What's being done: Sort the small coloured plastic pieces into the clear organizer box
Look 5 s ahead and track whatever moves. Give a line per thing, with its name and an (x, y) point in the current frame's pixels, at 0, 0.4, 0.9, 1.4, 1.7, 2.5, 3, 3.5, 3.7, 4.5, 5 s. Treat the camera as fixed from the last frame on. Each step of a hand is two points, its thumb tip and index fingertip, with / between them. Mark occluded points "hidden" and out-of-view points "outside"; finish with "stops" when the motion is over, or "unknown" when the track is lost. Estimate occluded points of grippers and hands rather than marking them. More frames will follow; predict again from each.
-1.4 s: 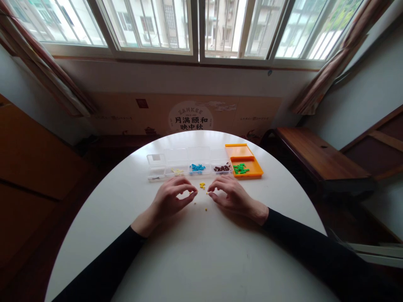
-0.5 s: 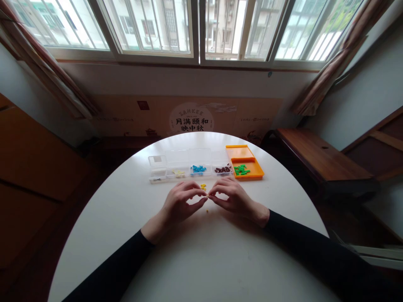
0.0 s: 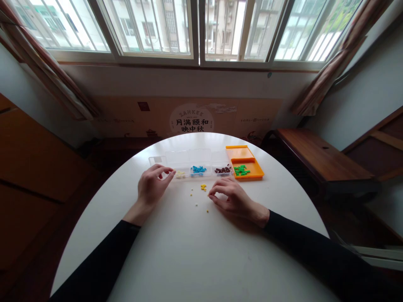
small cream plastic piece: (192, 190) (192, 190) (191, 189) (176, 171) hidden hidden hidden hidden hidden hidden hidden
small cream plastic piece: (196, 205) (196, 205) (196, 205) (196, 205) (196, 205) (181, 174) (173, 172) hidden hidden hidden hidden
left hand: (173, 170)/(173, 172) (183, 180)/(183, 181) (190, 188)/(190, 192) (174, 171)/(176, 172) (190, 192)/(189, 194) (180, 174)/(179, 176) (171, 172)/(173, 172) (183, 183)/(186, 185) (185, 185)/(188, 186) (192, 192)/(194, 194) (199, 190)/(199, 192)
right hand: (211, 197)/(212, 199) (212, 196)/(213, 198) (210, 197)/(211, 199) (211, 198)/(212, 201) (209, 207)/(208, 207) (213, 195)/(212, 194) (213, 193)/(211, 192) (208, 185)/(204, 187) (208, 186)/(205, 188) (205, 186)/(207, 188) (202, 189)/(202, 192)

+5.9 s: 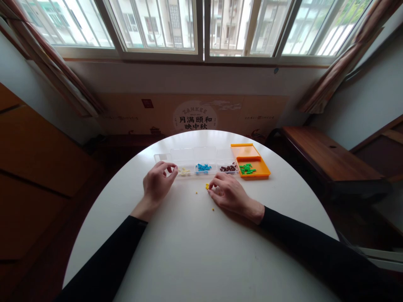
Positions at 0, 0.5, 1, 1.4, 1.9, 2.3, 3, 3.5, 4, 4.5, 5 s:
small yellow plastic piece: (196, 193) (196, 193) (196, 193) (196, 193) (196, 193) (196, 193) (193, 189) (164, 167) hidden hidden hidden
small cream plastic piece: hidden (207, 185) (203, 185) (199, 182) (185, 171) (179, 167) hidden hidden hidden hidden hidden
left hand: (175, 167)/(175, 170) (186, 175)/(186, 174) (201, 187)/(201, 187) (197, 183)/(198, 183) (184, 171)/(184, 172) (178, 168)/(179, 167) (192, 188)/(192, 191) (161, 168)/(162, 169) (178, 174)/(177, 175) (196, 191)/(197, 189) (198, 191)/(198, 190)

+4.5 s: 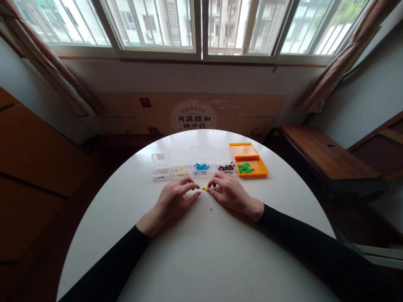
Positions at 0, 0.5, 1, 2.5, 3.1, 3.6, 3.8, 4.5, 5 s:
small yellow plastic piece: hidden hidden hidden (204, 194) (196, 186) (164, 167) (164, 168) hidden hidden
left hand: (198, 192)/(198, 190) (199, 192)/(200, 191) (202, 192)/(202, 192) (189, 184)/(189, 184) (193, 186)/(194, 187) (162, 168)/(162, 169) (162, 170)/(162, 171) (200, 191)/(198, 188) (200, 189)/(201, 190)

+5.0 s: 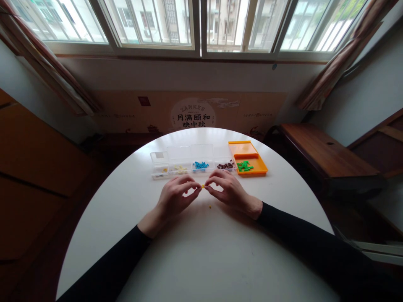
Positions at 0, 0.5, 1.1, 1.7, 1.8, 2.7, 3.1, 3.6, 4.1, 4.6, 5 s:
small yellow plastic piece: (202, 187) (168, 168) (165, 169) hidden hidden hidden hidden hidden hidden hidden hidden
small yellow plastic piece: hidden (207, 187) (209, 188) (206, 187) (206, 187) (164, 168) hidden hidden hidden hidden hidden
small yellow plastic piece: hidden hidden hidden hidden hidden (213, 186) (210, 184) (207, 187) (205, 186) (188, 174) (167, 170)
left hand: (200, 187)/(201, 189) (165, 168)/(164, 170) (163, 169)/(163, 171) (203, 188)/(204, 187) (203, 187)/(204, 188) (162, 168)/(161, 170) (182, 176)/(182, 174) (206, 189)/(205, 190) (202, 186)/(203, 186) (185, 175)/(186, 177) (164, 169)/(163, 171)
right hand: (206, 187)/(206, 188) (210, 189)/(208, 185) (211, 188)/(212, 190) (207, 185)/(208, 189) (207, 185)/(208, 189) (215, 187)/(216, 188) (212, 184)/(212, 186) (208, 188)/(207, 189) (209, 186)/(206, 188) (220, 188)/(216, 188) (218, 192)/(218, 191)

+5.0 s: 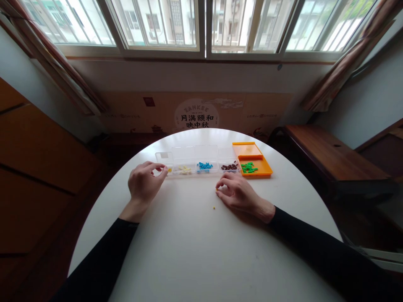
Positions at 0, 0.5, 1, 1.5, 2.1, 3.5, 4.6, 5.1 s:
small yellow plastic piece: hidden hidden hidden hidden hidden (215, 190) (209, 185) (195, 176)
left hand: (165, 167)/(164, 169) (165, 167)/(165, 168) (200, 190)/(201, 189) (208, 189)/(206, 187) (206, 185)/(207, 186) (189, 177)/(190, 177) (206, 186)/(207, 186) (193, 176)/(194, 178)
right hand: (218, 191)/(218, 191) (219, 190)/(219, 190) (216, 188)/(215, 189) (212, 185)/(212, 189) (211, 186)/(209, 187) (219, 183)/(219, 186) (213, 186)/(209, 187) (216, 192)/(216, 189)

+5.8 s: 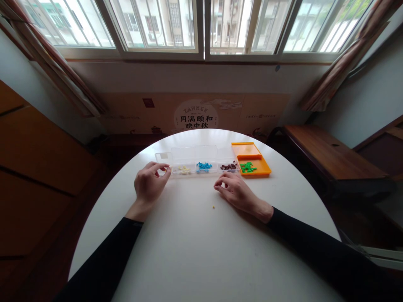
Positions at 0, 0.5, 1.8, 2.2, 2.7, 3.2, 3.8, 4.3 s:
small yellow plastic piece: (213, 207) (213, 207) hidden hidden hidden (210, 188) stops
small yellow plastic piece: (214, 187) (208, 188) (175, 167) (169, 169) hidden hidden hidden hidden
left hand: (169, 167)/(169, 168) (207, 191)/(209, 190) (176, 168)/(176, 168) (167, 169)/(167, 170) (192, 181)/(192, 181) (209, 189)/(210, 190) stops
right hand: (216, 187)/(216, 190) (210, 187)/(208, 187) (212, 208)/(215, 207) (219, 200)/(216, 201) (218, 198)/(218, 200) (211, 189)/(211, 191) stops

